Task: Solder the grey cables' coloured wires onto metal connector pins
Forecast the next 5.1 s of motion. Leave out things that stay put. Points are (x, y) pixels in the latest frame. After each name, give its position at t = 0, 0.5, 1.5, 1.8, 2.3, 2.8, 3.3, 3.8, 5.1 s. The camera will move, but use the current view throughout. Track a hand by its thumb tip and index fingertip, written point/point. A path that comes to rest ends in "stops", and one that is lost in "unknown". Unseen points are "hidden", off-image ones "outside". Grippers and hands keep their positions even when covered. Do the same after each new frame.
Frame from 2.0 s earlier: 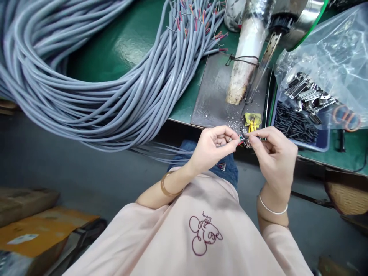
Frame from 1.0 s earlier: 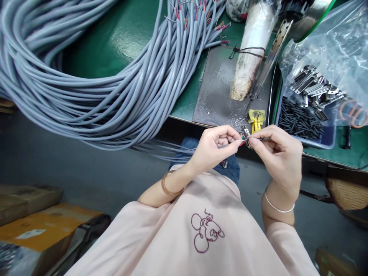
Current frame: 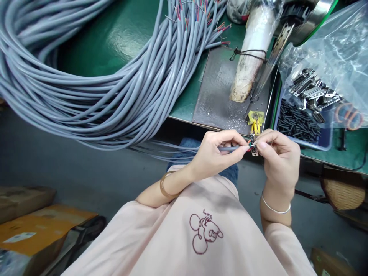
grey cable with coloured wires: (233, 149) (231, 147) (232, 147) (229, 148) (227, 134) (228, 135) (229, 128) (230, 125) (230, 122)
metal multi-pin connector: (254, 146) (250, 142) (252, 138) (250, 134) (242, 127) (241, 125) (242, 118) (243, 117) (244, 113)
thin silver solder wire: (267, 115) (267, 111) hidden hidden (272, 115) (263, 107) (273, 119) (264, 103) hidden
left hand: (248, 149)/(245, 152) (244, 145)/(239, 149) (244, 142)/(241, 144) (245, 150)/(243, 150) (240, 132)/(231, 135) (240, 132)/(234, 136) (244, 128)/(232, 129) (242, 122)/(233, 126) (244, 118)/(234, 121)
right hand: (256, 140)/(257, 147) (256, 138)/(256, 144) (255, 138)/(252, 127) (252, 138)/(252, 127) (294, 136)/(312, 123) (248, 137)/(250, 136) (277, 136)/(286, 131) (251, 132)/(256, 134) (250, 126)/(251, 124)

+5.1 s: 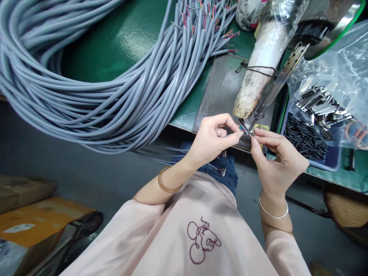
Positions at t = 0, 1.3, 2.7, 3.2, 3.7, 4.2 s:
right hand: (252, 141)/(254, 140) (251, 142)/(252, 145) (263, 146)/(267, 145) (254, 139)/(254, 141) (252, 142)/(253, 146) (252, 143)/(254, 147)

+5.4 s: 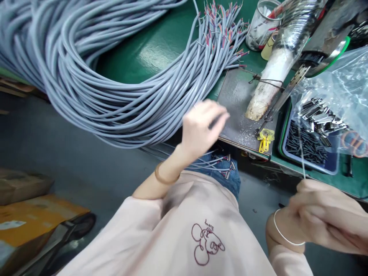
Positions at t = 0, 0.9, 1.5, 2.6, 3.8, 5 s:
grey cable with coloured wires: hidden (212, 93) (242, 151) (237, 150) (236, 150) (249, 181)
thin silver solder wire: (302, 153) (289, 133) (284, 124) (279, 122) hidden (306, 148)
left hand: (228, 116)/(226, 115) (213, 106)/(212, 100) (255, 163)/(248, 155) (251, 150)/(246, 155) (248, 145)/(243, 156) (265, 189)/(269, 189)
right hand: (299, 204)/(300, 219) (289, 167)/(287, 163) (253, 152)/(252, 156) (257, 149)/(255, 146) (250, 153)/(249, 148) (304, 179)/(318, 162)

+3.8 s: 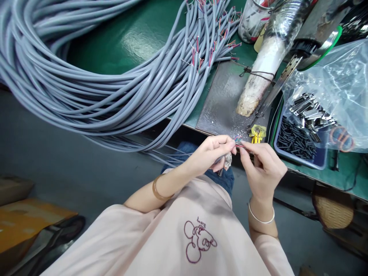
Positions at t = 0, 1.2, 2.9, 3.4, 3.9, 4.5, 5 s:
grey cable with coloured wires: (227, 147) (240, 180) (229, 146) (232, 155) (236, 165) (254, 183) (251, 180)
metal multi-pin connector: hidden hidden (252, 153) (259, 159) (261, 166) (286, 186) (289, 182)
thin silver solder wire: hidden (297, 145) (269, 127) (267, 143) (267, 143) hidden hidden
small bunch of grey cables: hidden hidden (184, 146) (184, 146) (177, 150) (60, 137) (182, 68)
left hand: (239, 142)/(234, 154) (255, 187)/(259, 187) (249, 152)/(238, 152) (253, 163)/(242, 156) (257, 174)/(247, 168) (287, 201)/(272, 188) (296, 215)/(282, 191)
right hand: (242, 150)/(240, 146) (294, 175)/(308, 159) (248, 161)/(256, 165) unknown

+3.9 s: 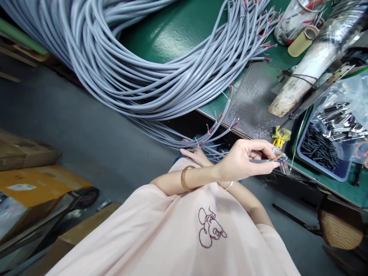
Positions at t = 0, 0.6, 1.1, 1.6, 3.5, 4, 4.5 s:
grey cable with coloured wires: (262, 161) (285, 178) (285, 175) (284, 163) hidden (245, 88) (193, 92)
metal multi-pin connector: (285, 166) (317, 190) (322, 188) (325, 179) hidden (253, 104) (255, 110)
small bunch of grey cables: (204, 140) (173, 110) (218, 64) (217, 79) (216, 70) stops
left hand: (284, 172)/(273, 165) (321, 197)/(304, 185) (334, 207)/(317, 187) (336, 197)/(301, 169) unknown
right hand: (183, 145)/(185, 148) (158, 128)/(167, 139) (218, 43)/(242, 37) (216, 79)/(239, 62) (216, 82)/(223, 55) unknown

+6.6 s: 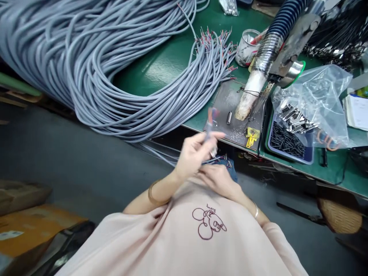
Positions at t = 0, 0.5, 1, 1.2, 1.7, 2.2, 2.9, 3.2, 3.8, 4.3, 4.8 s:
grey cable with coloured wires: (208, 136) (208, 111) (210, 111) (209, 111) (207, 113) (193, 120) (209, 119) (222, 122) (215, 143) (224, 148) (224, 143)
metal multi-pin connector: (229, 117) (229, 117) (229, 117) (229, 117) (229, 117) (229, 117) (229, 117) (229, 117) (237, 147) (238, 153) (248, 148)
thin silver solder wire: hidden (267, 130) (277, 135) (277, 135) (278, 134) (281, 134) (262, 129) (264, 125) (267, 132) (262, 134) (256, 124)
left hand: (214, 140)/(222, 136) (212, 116)/(211, 118) (213, 115)/(213, 114) (213, 116)/(213, 116) (212, 118)/(211, 114) (206, 122)/(205, 116) (222, 124)/(220, 120) (231, 128)/(226, 122) (230, 147)/(228, 147) (239, 154)/(237, 156) (241, 152)/(239, 141)
right hand: (203, 175)/(198, 172) (264, 166)/(259, 162) (256, 154)/(256, 149) (257, 154)/(255, 150) (261, 155)/(260, 147) (265, 153)/(263, 147) (245, 151)/(245, 143) (255, 150)/(253, 142) (262, 159)/(263, 159) (240, 159)/(239, 161) (251, 147)/(252, 152)

